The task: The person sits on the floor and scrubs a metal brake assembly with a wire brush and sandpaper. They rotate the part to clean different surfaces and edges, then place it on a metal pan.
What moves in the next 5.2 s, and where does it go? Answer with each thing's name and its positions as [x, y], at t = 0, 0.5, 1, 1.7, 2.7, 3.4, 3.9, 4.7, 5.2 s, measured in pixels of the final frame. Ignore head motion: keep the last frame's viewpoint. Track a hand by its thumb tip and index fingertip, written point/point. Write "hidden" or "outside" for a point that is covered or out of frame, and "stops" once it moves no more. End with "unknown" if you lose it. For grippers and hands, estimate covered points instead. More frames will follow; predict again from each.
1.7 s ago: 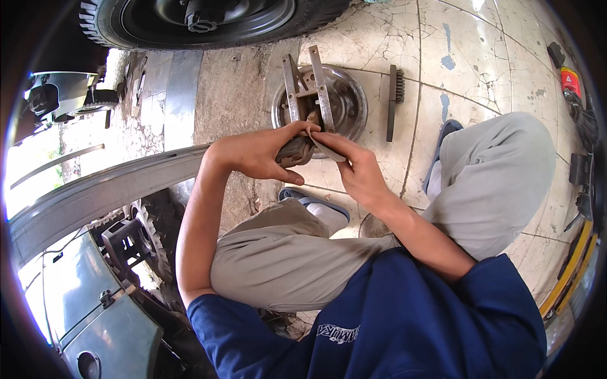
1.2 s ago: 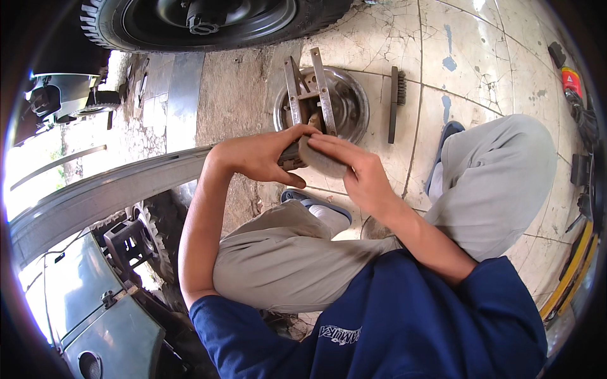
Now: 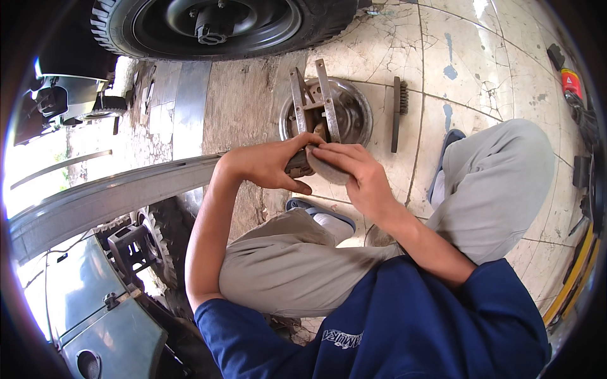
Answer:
folded sheet of sandpaper: [326, 167] [329, 162] [333, 157] [327, 165] [317, 168] [337, 156] [339, 157] [339, 164] [341, 163]
right hand: [345, 173]/[317, 154] [346, 171]/[321, 150] [346, 169]/[321, 149] [349, 170]/[320, 151] [340, 175]/[313, 156] [356, 172]/[325, 147] [356, 168]/[328, 147] [350, 170]/[327, 154] [351, 170]/[325, 151]

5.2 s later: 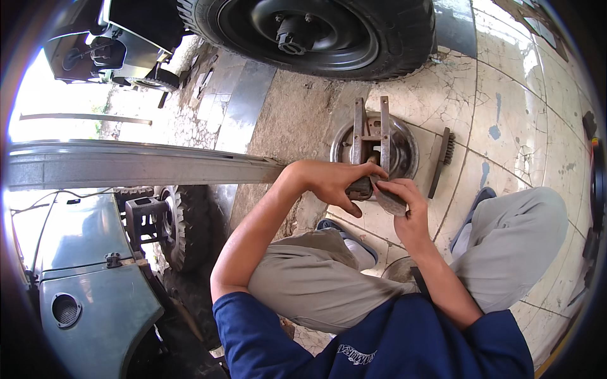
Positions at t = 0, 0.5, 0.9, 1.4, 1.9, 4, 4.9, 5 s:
folded sheet of sandpaper: [389, 198] [386, 197] [375, 199] [376, 198] [376, 185] [373, 200] [376, 194] [374, 194]

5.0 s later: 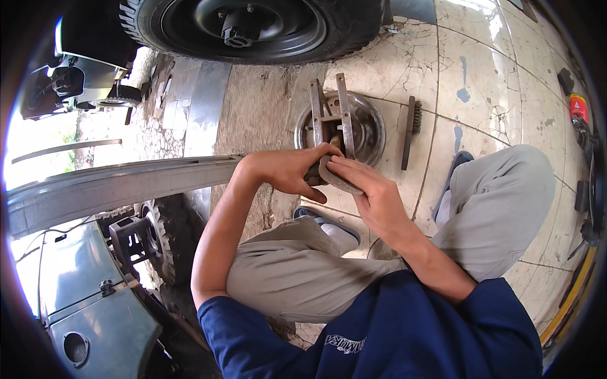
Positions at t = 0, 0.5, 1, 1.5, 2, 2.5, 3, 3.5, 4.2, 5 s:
folded sheet of sandpaper: [338, 176] [340, 175] [341, 176] [340, 176] [340, 177] [344, 169] [347, 170] [353, 170] [351, 170] [345, 171]

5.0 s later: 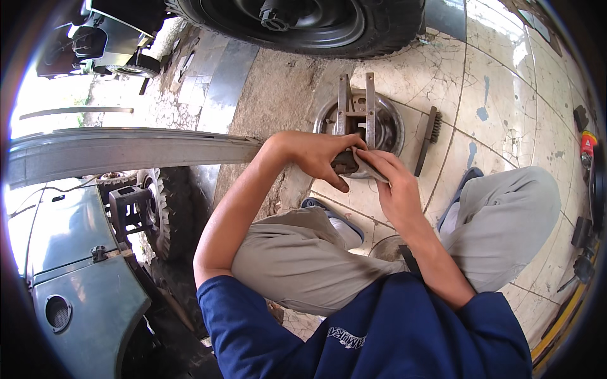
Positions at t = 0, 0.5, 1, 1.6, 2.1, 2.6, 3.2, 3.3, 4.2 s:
folded sheet of sandpaper: [368, 166] [362, 167] stops

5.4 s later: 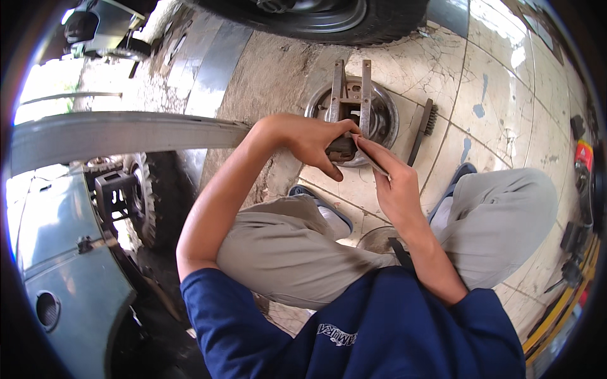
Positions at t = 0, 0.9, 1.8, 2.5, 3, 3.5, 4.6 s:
folded sheet of sandpaper: [369, 157] [385, 141] [371, 143] [359, 156] [349, 156] stops
right hand: [376, 163]/[362, 138] [384, 152]/[379, 135] [375, 155]/[370, 136] [369, 164]/[359, 140] [367, 169]/[356, 141] stops

